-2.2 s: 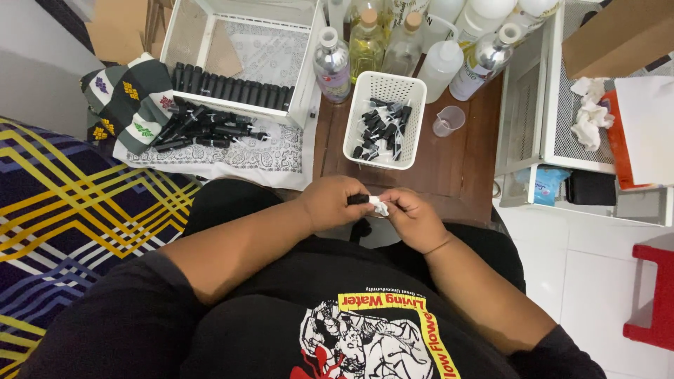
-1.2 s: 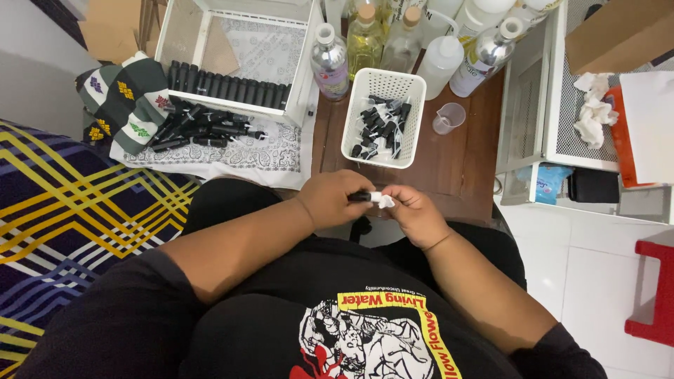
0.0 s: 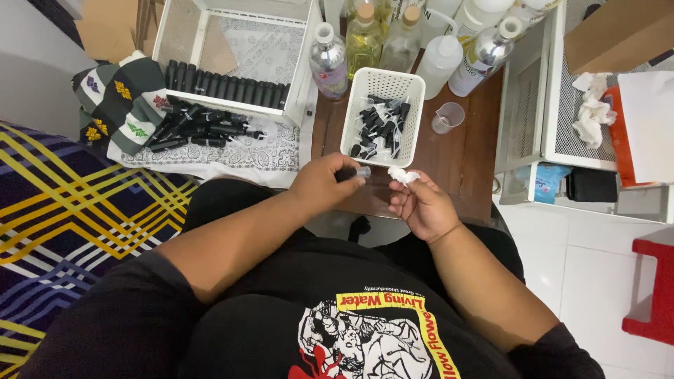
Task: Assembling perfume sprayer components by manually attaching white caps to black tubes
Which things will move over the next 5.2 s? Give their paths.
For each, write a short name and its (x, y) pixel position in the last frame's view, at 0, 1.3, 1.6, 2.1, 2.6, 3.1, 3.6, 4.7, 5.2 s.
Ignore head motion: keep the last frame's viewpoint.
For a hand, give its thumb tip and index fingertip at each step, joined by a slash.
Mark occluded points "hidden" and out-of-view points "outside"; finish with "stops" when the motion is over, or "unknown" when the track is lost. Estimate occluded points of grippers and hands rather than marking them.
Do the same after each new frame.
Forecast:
crumpled white tissue: (402, 176) (396, 178) (397, 177) (396, 179) (395, 179) (394, 181) (387, 189) (385, 206) (377, 201)
black sprayer pump: (352, 173) (302, 133) (298, 133) (299, 137) (302, 135) (307, 136) (360, 167) (368, 192) (364, 180)
thin translucent dip tube: hidden (332, 182) (332, 182) (334, 181) (338, 179) (338, 178) (368, 197) hidden hidden
left hand: (362, 184)/(358, 169) (296, 119)/(308, 130) (294, 121)/(304, 130) (300, 123)/(304, 132) (298, 121)/(306, 131) (302, 123)/(312, 129) (366, 175)/(372, 172) (380, 195)/(381, 187) (371, 184)/(372, 180)
right hand: (408, 180)/(404, 176) (402, 183)/(401, 179) (402, 183)/(400, 180) (401, 184)/(400, 178) (401, 183)/(399, 180) (400, 185)/(399, 181) (391, 191)/(393, 187) (364, 211)/(373, 205) (370, 202)/(371, 201)

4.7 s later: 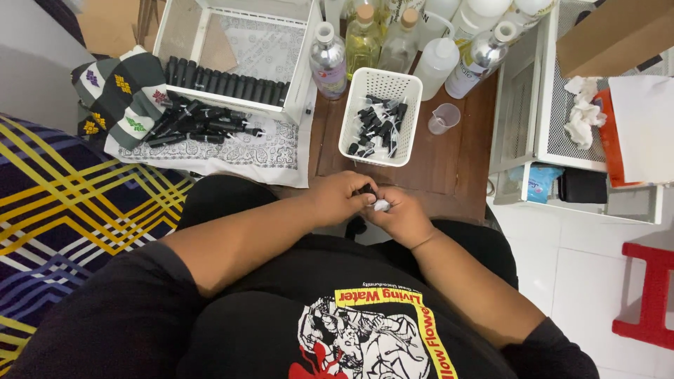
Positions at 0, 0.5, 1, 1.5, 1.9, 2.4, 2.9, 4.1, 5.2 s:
crumpled white tissue: (381, 205) (374, 200) (375, 202) (381, 197) (381, 192) (380, 198) (380, 202) (370, 209) (376, 210)
black sprayer pump: (364, 191) (361, 179) (341, 160) (318, 138) (353, 178) (356, 179) (344, 161) (357, 179) (293, 154)
thin translucent dip tube: hidden hidden (361, 185) (353, 164) (357, 170) (361, 177) (366, 184) (380, 206) (370, 187)
left hand: (376, 194)/(377, 186) (368, 183)/(369, 179) (348, 162)/(352, 161) (327, 141)/(329, 139) (363, 182)/(365, 173) (364, 178)/(367, 172) (350, 161)/(354, 153) (366, 183)/(368, 176) (294, 139)/(299, 144)
right hand: (361, 210)/(370, 204) (366, 200)/(367, 200) (369, 204)/(368, 198) (375, 198)/(374, 193) (376, 197)/(375, 182) (368, 201)/(368, 198) (370, 207)/(372, 206) (368, 209)/(364, 208) (375, 202)/(374, 212)

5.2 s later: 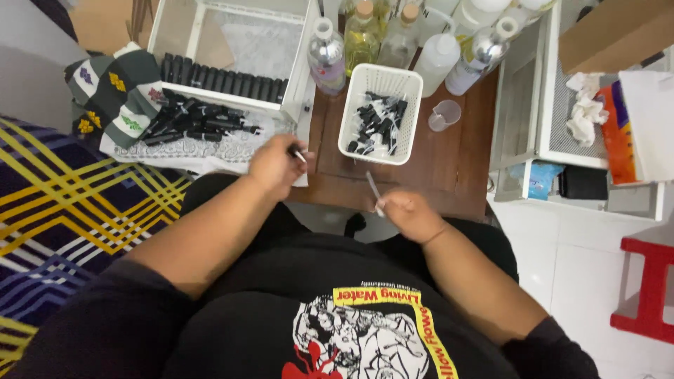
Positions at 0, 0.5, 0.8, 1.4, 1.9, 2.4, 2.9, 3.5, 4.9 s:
crumpled white tissue: (379, 208) (370, 215) (383, 187) (379, 198) (383, 192) (403, 180) (399, 182) (384, 200) (399, 205)
black sprayer pump: (295, 152) (353, 194) (345, 181) (354, 197) (351, 195) (331, 161) (344, 161) (367, 208) (364, 214)
thin translucent dip tube: (373, 185) (373, 186) (362, 172) (369, 203) (373, 198) (359, 167) hidden hidden hidden
left hand: (296, 136)/(302, 142) (369, 195)/(373, 195) (360, 177)/(362, 183) (367, 203)/(363, 204) (364, 199)/(360, 201) (349, 167)/(346, 165) (349, 141)/(358, 152) (371, 218)/(388, 185) (370, 225)/(374, 196)
right hand: (378, 201)/(377, 211) (368, 205)/(375, 223) (388, 186)/(381, 181) (372, 201)/(368, 195) (383, 192)/(380, 190) (402, 175)/(398, 176) (400, 176)/(392, 176) (374, 205)/(376, 195) (393, 203)/(397, 195)

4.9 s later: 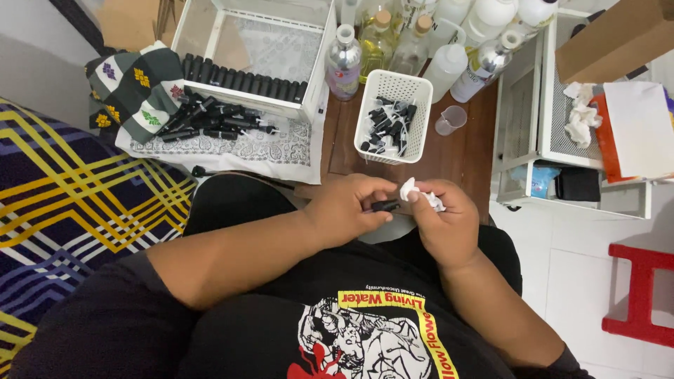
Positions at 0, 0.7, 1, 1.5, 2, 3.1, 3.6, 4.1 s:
crumpled white tissue: (419, 195) (403, 223) (400, 226) (441, 191) (430, 195) (417, 188) (394, 188) (391, 196)
black sprayer pump: (384, 205) (395, 209) (389, 205) (378, 213) (379, 207) (386, 190) (378, 187) (378, 189)
left hand: (390, 215)/(393, 188) (400, 214)/(403, 196) (395, 210)/(404, 191) (387, 222)/(384, 210) (392, 207)/(386, 212) (388, 202)/(381, 192) (385, 192)/(380, 185) (382, 190)/(377, 198)
right hand: (413, 193)/(417, 186) (413, 198)/(389, 207) (402, 208)/(382, 197) (454, 169)/(431, 170) (437, 176)/(420, 173) (422, 185)/(424, 164) (396, 195)/(398, 176) (391, 196)/(390, 182)

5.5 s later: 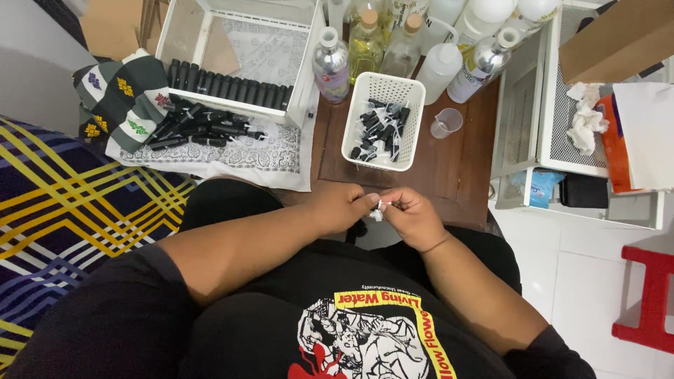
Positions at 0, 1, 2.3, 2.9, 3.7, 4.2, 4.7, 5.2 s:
crumpled white tissue: (379, 210) (392, 195) (390, 198) (389, 198) (391, 199) (401, 203) (387, 207) (388, 209)
black sprayer pump: (253, 135) (253, 135) (262, 144) (267, 132) (335, 166) (369, 191) (376, 206) (377, 213)
left hand: (371, 195)/(361, 213) (298, 150)/(307, 155) (268, 151)/(264, 144) (274, 136)/(273, 134) (339, 171)/(340, 160) (379, 196)/(373, 178) (373, 208)/(372, 195) (387, 219)/(385, 201)
right hand: (380, 207)/(380, 200) (395, 192)/(394, 188) (391, 195)/(391, 193) (391, 196)/(391, 193) (394, 198)/(394, 188) (405, 202)/(405, 191) (391, 206)/(389, 193) (389, 203)/(389, 194)

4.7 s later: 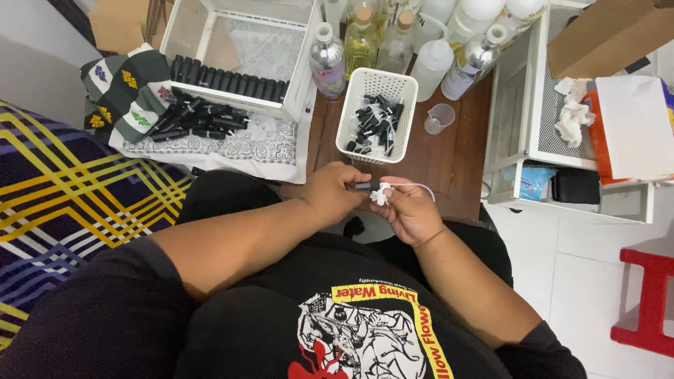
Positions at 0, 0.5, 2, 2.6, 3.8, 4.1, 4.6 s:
crumpled white tissue: (380, 194) (382, 197) (376, 185) (397, 170) (390, 203) (393, 195) (399, 196)
black sprayer pump: (366, 185) (366, 191) (362, 187) (367, 181) (371, 188) (374, 182) (351, 170)
left hand: (365, 193)/(365, 180) (378, 202)/(378, 186) (367, 184)/(364, 198) (369, 181)/(369, 185) (371, 195)/(373, 191) (375, 187)/(374, 186) (362, 183)/(358, 173)
right hand: (384, 192)/(382, 181) (383, 191)/(382, 182) (371, 190)/(372, 180) (403, 173)/(402, 169) (388, 178)/(383, 182) (394, 172)/(390, 180) (398, 177)/(399, 180)

